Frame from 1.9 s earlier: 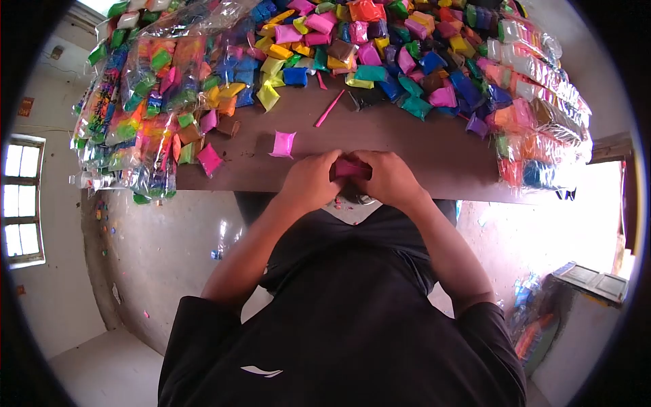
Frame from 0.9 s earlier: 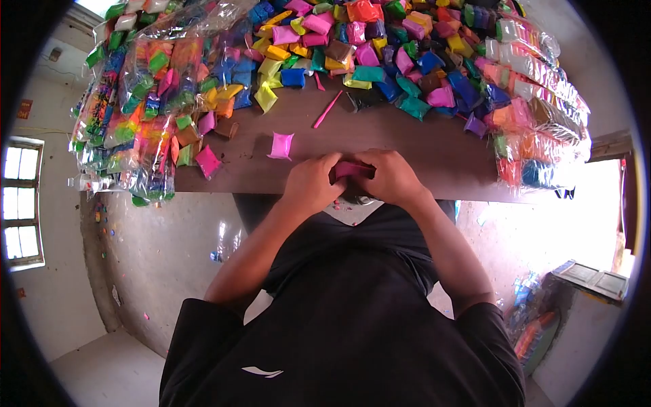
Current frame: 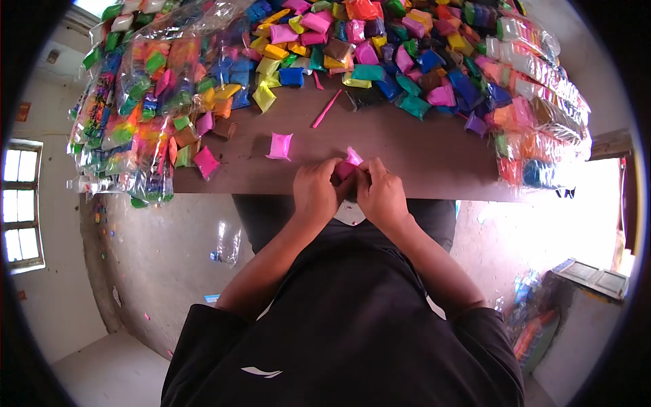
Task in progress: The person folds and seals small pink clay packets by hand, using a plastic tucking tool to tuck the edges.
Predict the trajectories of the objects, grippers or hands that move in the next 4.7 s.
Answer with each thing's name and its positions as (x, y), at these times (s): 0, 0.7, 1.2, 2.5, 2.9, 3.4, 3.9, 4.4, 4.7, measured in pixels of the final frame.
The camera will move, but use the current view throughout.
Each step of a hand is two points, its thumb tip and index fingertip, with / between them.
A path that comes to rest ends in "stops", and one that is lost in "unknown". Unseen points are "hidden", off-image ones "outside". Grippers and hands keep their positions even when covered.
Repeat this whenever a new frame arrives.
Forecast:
pink clay packet: (348, 164) (348, 164) (338, 154) (296, 145) (290, 145) stops
pink clay packet: (440, 96) (440, 96) (440, 96) (440, 96) (441, 96) (389, 155) (388, 189) (389, 207) (390, 222)
pink plastic tucking tool: (361, 167) (361, 164) (382, 164) (412, 143) (463, 95) (436, 187) (434, 193) (447, 203) (443, 196)
left hand: (351, 179)/(343, 164) (352, 178)/(342, 165) (340, 162)/(333, 162) (300, 161)/(306, 140) (299, 161)/(304, 130) (393, 168)/(389, 155) (385, 202)/(385, 187) (382, 206)/(389, 189) (369, 197)/(382, 195)
right hand: (359, 174)/(364, 173) (360, 169)/(363, 168) (388, 171)/(391, 170) (416, 151)/(414, 148) (452, 96)/(458, 100) (410, 172)/(410, 177) (398, 198)/(399, 174) (406, 204)/(405, 196) (402, 208)/(400, 203)

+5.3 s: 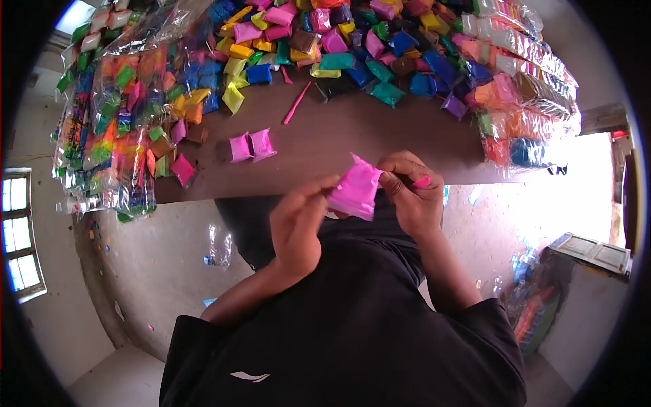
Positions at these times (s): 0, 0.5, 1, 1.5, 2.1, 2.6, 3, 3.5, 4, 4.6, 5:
pink clay packet: (356, 188) (348, 180) (336, 169) (338, 180) (320, 158) (293, 138) (286, 138) (282, 141) stops
pink plastic tucking tool: (421, 183) (402, 182) (392, 208) (395, 208) (351, 166) hidden hidden hidden (296, 131) (296, 140) (296, 145)
left hand: (318, 197)/(320, 177) (334, 205)/(328, 186) (327, 193)/(321, 180) (327, 199)/(321, 193) (312, 183)/(316, 178) (266, 168)/(251, 143) (268, 161)/(259, 127) (270, 163)/(264, 126) (283, 162)/(275, 129) (284, 160)/(277, 131) (284, 160)/(282, 132)
right hand: (378, 176)/(381, 176) (367, 171)/(364, 165) (351, 196)/(356, 181) (355, 197)/(358, 190) (315, 179)/(329, 147) (300, 150)/(299, 120) (300, 154)/(288, 121) (293, 152)/(284, 125) (305, 139)/(303, 133) (305, 143)/(297, 140) (307, 150)/(294, 147)

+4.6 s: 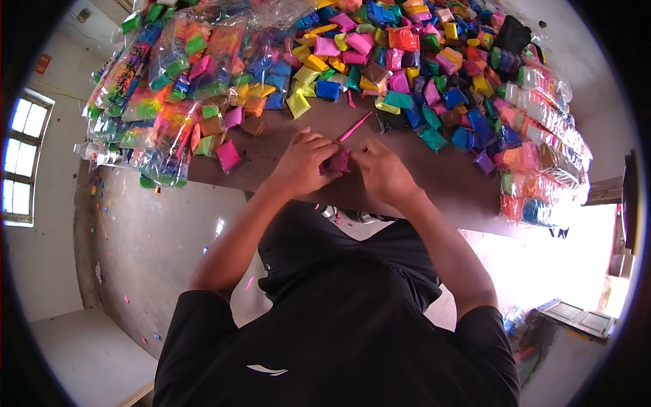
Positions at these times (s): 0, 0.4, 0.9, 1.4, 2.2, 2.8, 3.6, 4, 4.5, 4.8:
pink clay packet: (432, 94) (432, 94) (432, 94) (432, 94) (432, 94) (412, 155) (407, 213) (402, 218) (378, 194) (377, 201)
pink plastic tucking tool: (354, 159) (353, 164) (351, 170) (357, 180) (456, 105) (440, 151) (439, 208) (433, 213) (407, 211) (383, 221)
left hand: (336, 174)/(338, 146) (336, 174)/(342, 148) (332, 175)/(341, 147) (348, 185)/(345, 170) (225, 243)/(219, 246) (393, 191)/(394, 182) (393, 213)/(400, 189) (386, 198)/(394, 184) (369, 178)/(393, 179) (369, 183)/(390, 197)
right hand: (362, 164)/(355, 159) (362, 171)/(351, 165) (362, 172)/(356, 167) (366, 187)/(364, 182) (443, 107)/(450, 112) (429, 156)/(421, 156) (415, 215)/(411, 198) (410, 222)/(408, 206) (408, 219)/(411, 214) (388, 231)/(394, 224)

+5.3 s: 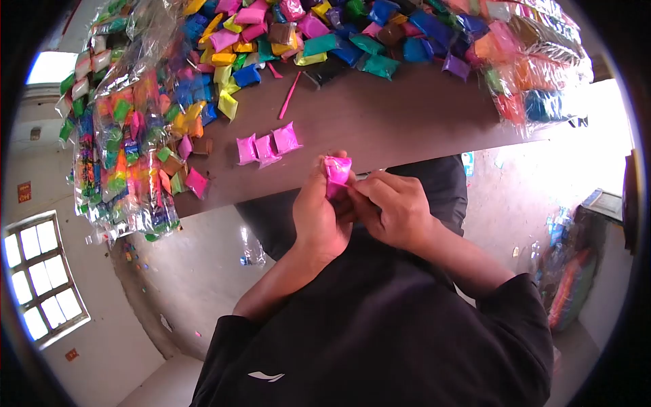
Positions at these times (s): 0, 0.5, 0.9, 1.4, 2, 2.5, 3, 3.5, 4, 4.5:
pink clay packet: (337, 174) (343, 174) (331, 167) (331, 158) (333, 155) (334, 159) (334, 163) (331, 163) (338, 169) (338, 167)
pink plastic tucking tool: (344, 184) (343, 181) (355, 148) (349, 145) (342, 154) (341, 170) (339, 176) (344, 160) (341, 165) (350, 163)
left hand: (319, 159)/(341, 156) (322, 161)/(344, 154) (316, 156)/(327, 143) (320, 158)/(319, 132) (321, 156)/(317, 129) (317, 160)/(317, 132) (315, 164)/(316, 136) (311, 162)/(319, 138) (327, 156)/(348, 147) (326, 161)/(348, 163)
right hand: (355, 194)/(361, 192) (361, 196)/(363, 191) (362, 164)/(367, 163) (362, 167)/(367, 163) (353, 175)/(357, 172) (350, 179)/(355, 178) (350, 178)/(357, 183) (355, 176)/(360, 174) (355, 175)/(360, 175) (364, 168)/(371, 165)

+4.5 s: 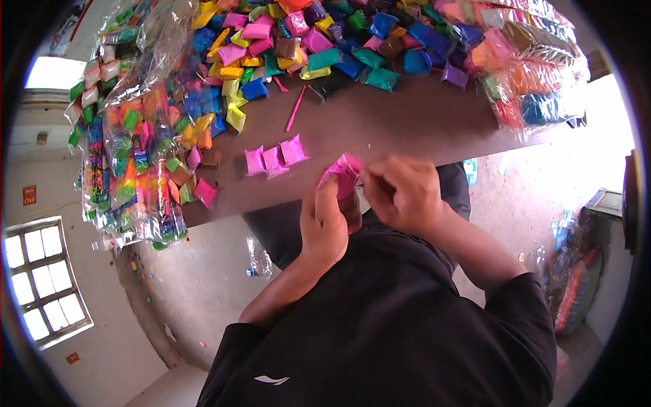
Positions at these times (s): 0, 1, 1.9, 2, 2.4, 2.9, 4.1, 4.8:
pink clay packet: (343, 176) (339, 179) (354, 191) (352, 187) (347, 184) (344, 187) (344, 186) (345, 193)
pink plastic tucking tool: (354, 172) (349, 183) (373, 167) (381, 154) (356, 178) (365, 158) (359, 179) (361, 171)
left hand: (331, 170)/(352, 172) (323, 163)/(338, 163) (334, 172)/(354, 185) (334, 172)/(355, 179) (336, 172)/(353, 169) (337, 177)/(353, 181) (342, 185)/(352, 181) (355, 185)/(352, 171)
right hand: (368, 177)/(374, 173) (361, 195)/(363, 193) (358, 175)/(365, 174) (363, 165)/(369, 168) (370, 191)/(373, 181) (382, 171)/(384, 168) (383, 186)/(382, 183) (375, 186)/(383, 178)

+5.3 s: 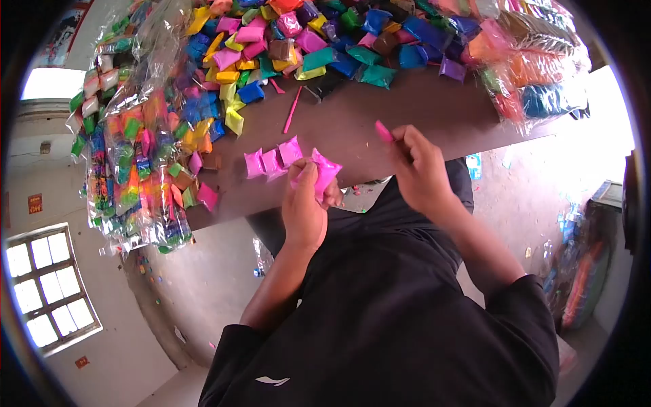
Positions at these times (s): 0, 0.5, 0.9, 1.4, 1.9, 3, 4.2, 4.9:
pink clay packet: (322, 173) (346, 178) (340, 174) (339, 178) (333, 177) stops
pink plastic tucking tool: (384, 133) (371, 149) (343, 192) (343, 188) (342, 186) (341, 189) (342, 161) (337, 184)
left hand: (308, 166)/(320, 163) (346, 166)/(353, 173) (318, 156)/(340, 155) (318, 158)/(330, 163) (316, 159)/(330, 167) (307, 145)/(332, 159) (314, 166)/(321, 162) (303, 156)/(321, 159)
right hand: (388, 147)/(393, 141) (355, 166)/(361, 174) (358, 199)/(361, 191) (360, 187)/(364, 179) (356, 192)/(360, 188) (356, 203)/(351, 191) (354, 178)/(360, 175) (356, 189)/(357, 187)

